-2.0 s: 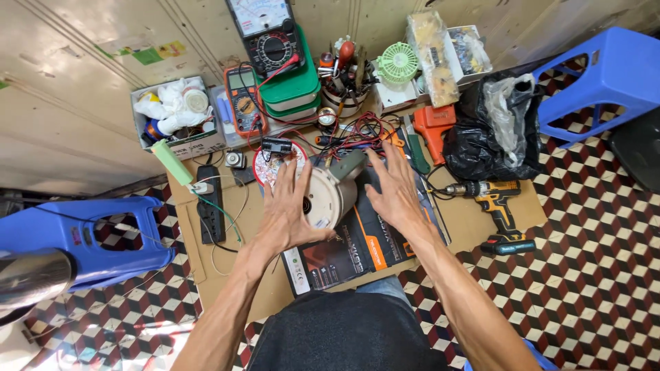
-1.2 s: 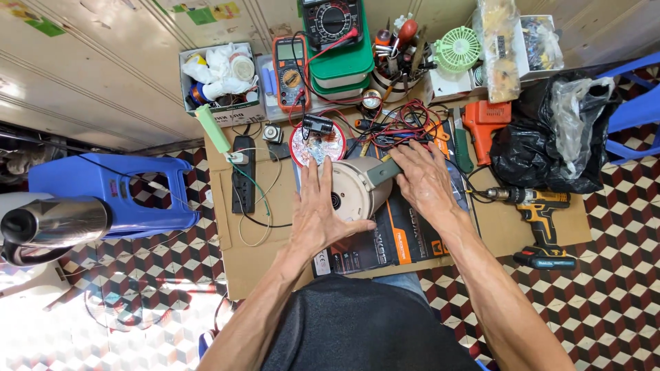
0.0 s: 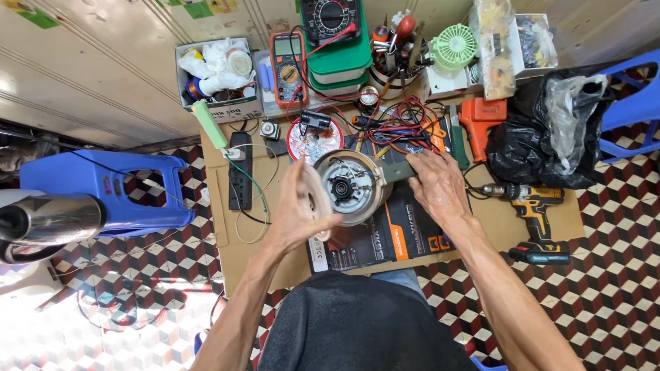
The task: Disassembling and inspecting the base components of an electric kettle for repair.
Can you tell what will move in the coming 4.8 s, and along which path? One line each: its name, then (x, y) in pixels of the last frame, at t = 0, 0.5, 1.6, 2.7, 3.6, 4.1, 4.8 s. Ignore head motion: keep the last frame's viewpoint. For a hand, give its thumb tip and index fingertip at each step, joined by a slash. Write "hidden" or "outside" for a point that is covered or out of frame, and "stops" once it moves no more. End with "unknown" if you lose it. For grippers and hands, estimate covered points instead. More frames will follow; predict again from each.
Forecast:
beige electric kettle body with green handle: (351, 187) (380, 192) (385, 193) (385, 193) (385, 193) (383, 194) (381, 200)
round beige kettle base cover: (315, 203) (277, 223) (311, 238) (310, 235) (319, 221) stops
left hand: (341, 225)/(304, 160) (233, 209)/(271, 195) (280, 230)/(301, 219) (281, 230)/(296, 223) (291, 216)/(285, 205) (366, 175)/(365, 161) (372, 175)/(377, 168)
right hand: (415, 183)/(411, 157) (434, 193)/(434, 170) (434, 271)/(448, 249) (412, 269)/(420, 253) (418, 252)/(426, 237) (417, 239)/(424, 224) (419, 244)/(426, 229)

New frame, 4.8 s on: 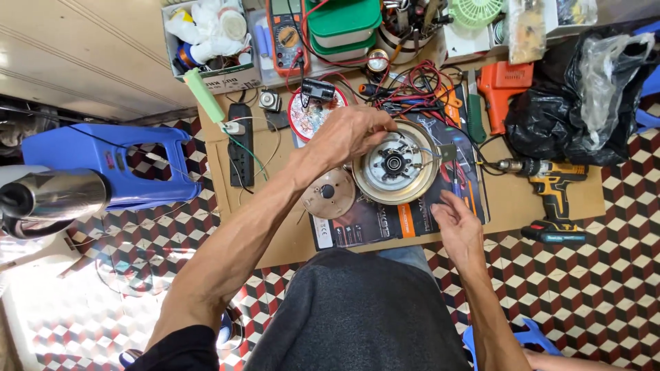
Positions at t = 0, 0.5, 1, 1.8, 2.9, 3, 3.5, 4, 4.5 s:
left hand: (385, 135)/(391, 126) (388, 129)/(394, 122) (380, 128)/(386, 121) (391, 124)/(397, 113) (377, 148)/(372, 138) (381, 148)/(375, 138) (373, 143)/(373, 138) (383, 156)/(378, 152) (385, 152)/(382, 149)
right hand: (435, 209)/(443, 193) (435, 213)/(444, 196) (429, 212)/(439, 194) (415, 130)/(424, 111) (421, 119)/(418, 119) (421, 119)/(417, 119) (423, 116)/(420, 116) stops

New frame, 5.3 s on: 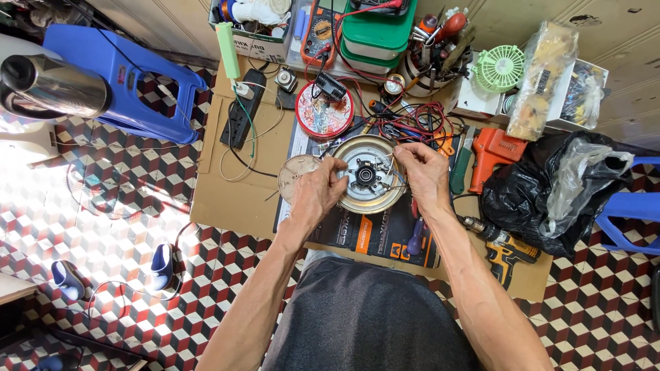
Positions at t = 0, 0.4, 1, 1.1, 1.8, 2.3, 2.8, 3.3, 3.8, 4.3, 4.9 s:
left hand: (345, 180)/(342, 167) (348, 175)/(348, 169) (348, 175)/(348, 169) (348, 175)/(347, 169) (347, 177)/(346, 171) (368, 205)/(358, 188) (369, 215)/(360, 204) (364, 223)/(353, 209) (370, 226)/(358, 200) (375, 226)/(364, 206) (377, 214)/(368, 198)
right hand: (397, 150)/(395, 149) (396, 151)/(394, 149) (399, 155)/(396, 154) (400, 156)/(397, 154) (406, 157)/(402, 157) (407, 159)/(405, 158) (409, 158)/(406, 159) (408, 156)/(405, 157) (407, 155)/(404, 156) (409, 157)/(406, 157) (407, 164)/(404, 162)

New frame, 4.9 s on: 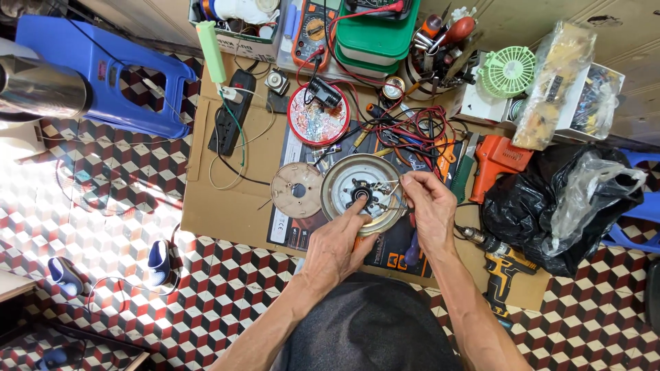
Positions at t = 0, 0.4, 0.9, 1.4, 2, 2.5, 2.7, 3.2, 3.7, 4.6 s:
beige electric kettle body with green handle: (363, 194) (360, 193) (356, 191) (335, 180) (357, 187) (361, 176) (361, 181) (358, 185) (341, 172) (336, 165)
crumpled white tissue: hidden hidden hidden hidden hidden hidden hidden hidden outside (272, 53)
left hand: (374, 237)/(365, 221) (370, 231)/(363, 213) (366, 214)/(355, 194) (343, 188)/(325, 162) (364, 200)/(353, 174) (317, 167)/(311, 150) (262, 121)/(261, 116) outside outside (255, 66)/(249, 53)
right hand: (405, 180)/(403, 177) (404, 181)/(401, 177) (397, 183)/(393, 179) (371, 163)/(368, 161) (398, 172)/(395, 171) (423, 168)/(420, 160) (422, 184)/(420, 177) (366, 171)/(372, 161) (334, 150)/(343, 141) (309, 131)/(322, 117)

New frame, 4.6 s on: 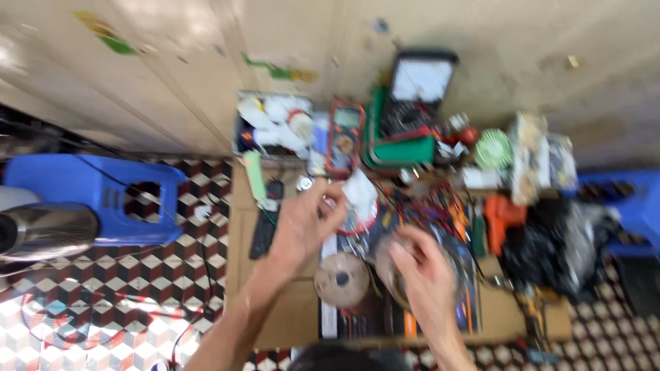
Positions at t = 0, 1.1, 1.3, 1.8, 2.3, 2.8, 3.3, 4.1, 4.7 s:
beige electric kettle body with green handle: (407, 266) (433, 284) (433, 284) (433, 284) (438, 285) (437, 275) (438, 267) (433, 268) (428, 270)
crumpled white tissue: (359, 194) outside outside outside outside (508, 369) (500, 359) (479, 348) (469, 362)
left hand: (344, 205)/(337, 196) (434, 350)/(427, 333) (454, 359)/(443, 342) (454, 343)/(444, 331) (452, 333)/(450, 322) (434, 319)/(429, 311) (427, 308)/(420, 301) (416, 308)/(409, 299) (407, 315)/(400, 305)
right hand: (395, 249)/(398, 232) (472, 365)/(456, 348) (482, 359)/(467, 338) (481, 354)/(469, 337) (477, 291)/(476, 277) (475, 283)/(472, 276) (482, 298)/(477, 289) (465, 285)/(466, 278) (464, 265)/(470, 278)

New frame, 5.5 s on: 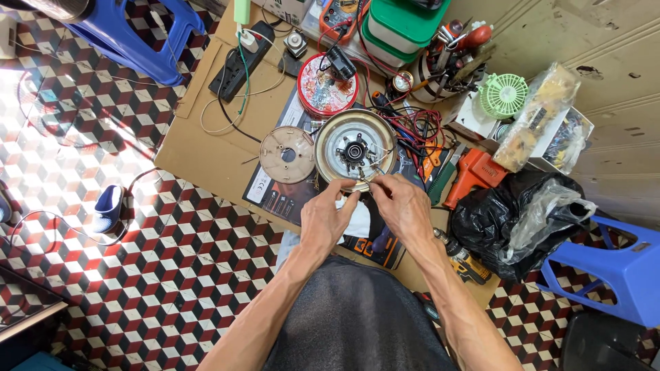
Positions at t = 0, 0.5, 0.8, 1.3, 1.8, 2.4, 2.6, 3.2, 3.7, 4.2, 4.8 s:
beige electric kettle body with green handle: (355, 150) (355, 153) (355, 151) (352, 146) (363, 153) stops
left hand: (357, 194)/(351, 182) (361, 192)/(360, 186) (367, 182)/(365, 189) (361, 179)/(359, 183) (349, 183)/(343, 186) (349, 188)/(343, 189) (349, 192)/(343, 190) (362, 180)/(358, 173) (357, 183)/(353, 178) (356, 179)/(353, 169) (351, 176)/(352, 169)
right hand: (373, 185)/(374, 180) (372, 182)/(372, 190) (375, 197)/(371, 192) (384, 199)/(387, 185) (371, 207)/(369, 203) (379, 193)/(383, 191) (388, 187)/(394, 178) (382, 177)/(385, 172) (377, 190)/(377, 183) (373, 190)/(374, 184) (371, 180)/(373, 174)

